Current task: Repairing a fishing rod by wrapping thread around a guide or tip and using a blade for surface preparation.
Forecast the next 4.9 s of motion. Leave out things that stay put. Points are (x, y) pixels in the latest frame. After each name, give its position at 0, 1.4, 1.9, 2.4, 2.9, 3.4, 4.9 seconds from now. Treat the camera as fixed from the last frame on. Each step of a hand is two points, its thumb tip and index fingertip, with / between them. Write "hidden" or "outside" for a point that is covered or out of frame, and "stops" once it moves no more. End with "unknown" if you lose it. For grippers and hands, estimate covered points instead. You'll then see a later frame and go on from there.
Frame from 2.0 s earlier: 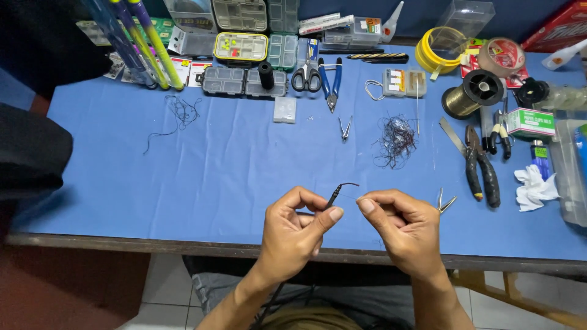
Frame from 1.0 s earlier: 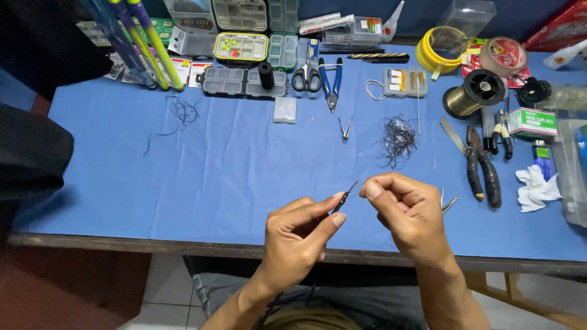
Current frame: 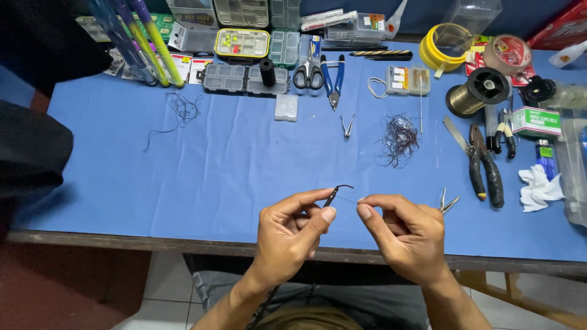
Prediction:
black fishing rod tip section: (329, 201) (329, 205) (338, 189) (332, 202) (332, 210) (335, 208) (333, 206)
left hand: (330, 215)/(333, 193) (334, 212)/(334, 191) (328, 205)/(333, 191) (329, 215)/(334, 195) (342, 223)/(330, 218) (338, 221)/(333, 197) (324, 216)/(336, 198)

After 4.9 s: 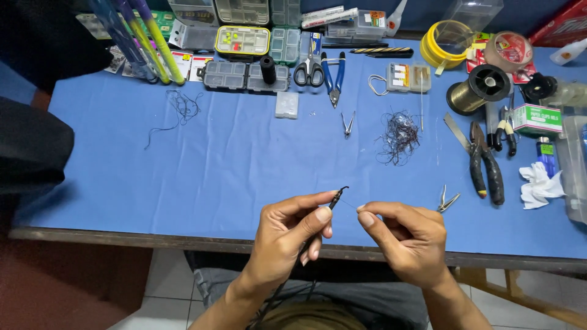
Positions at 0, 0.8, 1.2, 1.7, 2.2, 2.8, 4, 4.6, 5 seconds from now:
left hand: (325, 213)/(337, 195) (334, 216)/(329, 218) (336, 217)/(334, 193) (334, 214)/(335, 195) (331, 213)/(332, 195) (324, 206)/(334, 189) (332, 211)/(324, 216) (333, 217)/(333, 207) (327, 208)/(340, 214)
right hand: (363, 216)/(361, 213) (368, 217)/(367, 214) (370, 217)/(368, 215) (371, 217)/(368, 214) (372, 206)/(370, 206) (366, 214)/(357, 210) (375, 213)/(376, 208) (378, 214)/(378, 209) (381, 212)/(381, 208)

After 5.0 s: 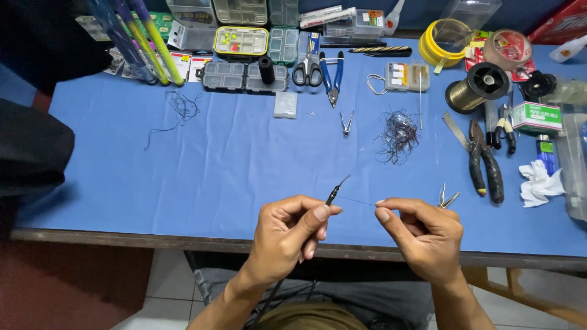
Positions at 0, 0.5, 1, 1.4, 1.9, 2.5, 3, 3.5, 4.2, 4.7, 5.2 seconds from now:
black fishing rod tip section: (330, 199) (328, 199) (327, 201) (333, 200) (335, 201) (339, 203) (341, 202) (330, 201) (315, 175) (309, 157) (308, 148)
thin dark wrapping thread: (356, 201) (356, 200) (356, 200) (356, 202) (355, 202) (355, 204) (354, 204) (348, 199) (332, 199) (322, 199) (318, 190)
long thin metal needle: (420, 100) (420, 100) (420, 100) (420, 100) (420, 100) (420, 100) (420, 100) (420, 100) (420, 100) (421, 90) (382, 87)
left hand: (326, 208)/(339, 213) (330, 211)/(325, 213) (333, 214)/(320, 211) (328, 210)/(343, 207) (328, 210)/(346, 209) (332, 212)/(348, 214) (335, 213)/(350, 214) (348, 202)/(344, 197) (326, 178)/(327, 176) (320, 159)/(321, 159) (319, 150)/(320, 152)
right hand: (381, 212)/(380, 207) (383, 212)/(382, 208) (383, 212)/(383, 208) (378, 213)/(379, 207) (374, 212)/(374, 206) (370, 214)/(370, 209) (366, 214)/(366, 208) (359, 208)/(357, 204) (377, 147)/(371, 137) (419, 104)/(427, 105) (383, 98)/(382, 99)

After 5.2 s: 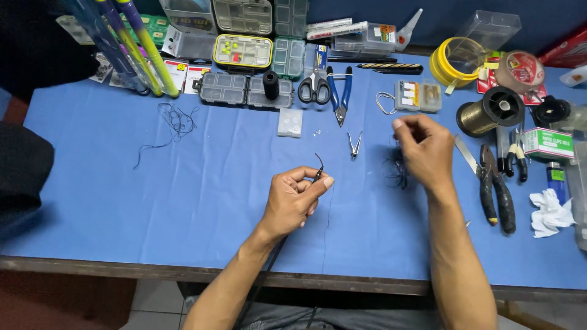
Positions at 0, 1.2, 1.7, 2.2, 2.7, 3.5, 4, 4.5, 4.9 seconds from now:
thin dark wrapping thread: (327, 225) (316, 221) stops
long thin metal needle: (396, 112) (323, 141) (319, 140) (319, 140) (345, 177) (337, 180) (338, 180) (350, 168) (323, 139)
left hand: (329, 181)/(329, 181) (319, 174)/(319, 172) stops
right hand: (396, 123)/(395, 123) (329, 144)/(328, 145) (327, 146)/(325, 146) (326, 145)/(325, 146) (355, 183)/(355, 184) (350, 187)/(347, 187) (353, 187)/(351, 188) (365, 175)/(362, 175) (333, 143)/(331, 144)

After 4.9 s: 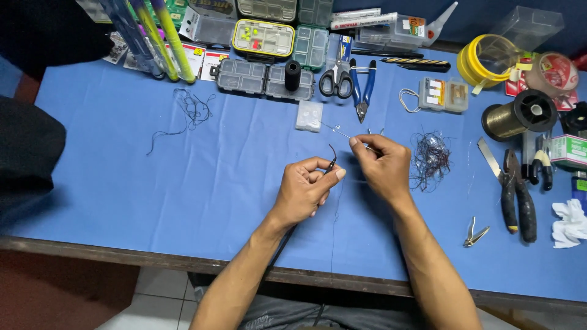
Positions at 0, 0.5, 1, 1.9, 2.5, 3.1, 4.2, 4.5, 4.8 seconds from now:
long thin metal needle: (346, 136) (341, 137) (367, 150) (364, 180) (366, 181) (381, 167) (341, 134) (340, 134) (345, 136)
right hand: (355, 141)/(353, 142) (350, 143)/(348, 143) (383, 162)/(381, 162) (377, 188)/(376, 188) (382, 188)/(380, 190) (397, 176)/(395, 176) (352, 140)/(351, 142) (351, 140)/(350, 141) (358, 142)/(356, 143)

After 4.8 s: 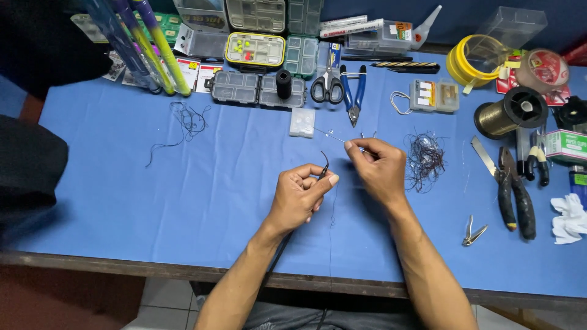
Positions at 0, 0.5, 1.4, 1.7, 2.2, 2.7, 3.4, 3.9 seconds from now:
black fishing rod tip section: (323, 173) (331, 188) (338, 201) (337, 200) (341, 206) (337, 206) (336, 210) (338, 215)
thin dark wrapping thread: (332, 225) (335, 238) hidden hidden hidden hidden hidden hidden
long thin metal needle: (338, 139) (372, 210) (378, 217) (378, 216) (349, 145) (333, 141) (385, 216) (380, 230)
left hand: (333, 179)/(334, 178) (342, 189)/(337, 197) (350, 200)/(349, 208) (348, 199)/(346, 204) (349, 207)/(351, 207) (344, 208)/(347, 208) (348, 210)/(345, 217) (350, 214)/(349, 220)
right hand: (350, 145)/(348, 146) (391, 218)/(391, 217) (398, 228)/(399, 226) (397, 226)/(399, 226) (356, 148)/(357, 149) (343, 148)/(342, 148) (407, 228)/(407, 224) (403, 242)/(404, 236)

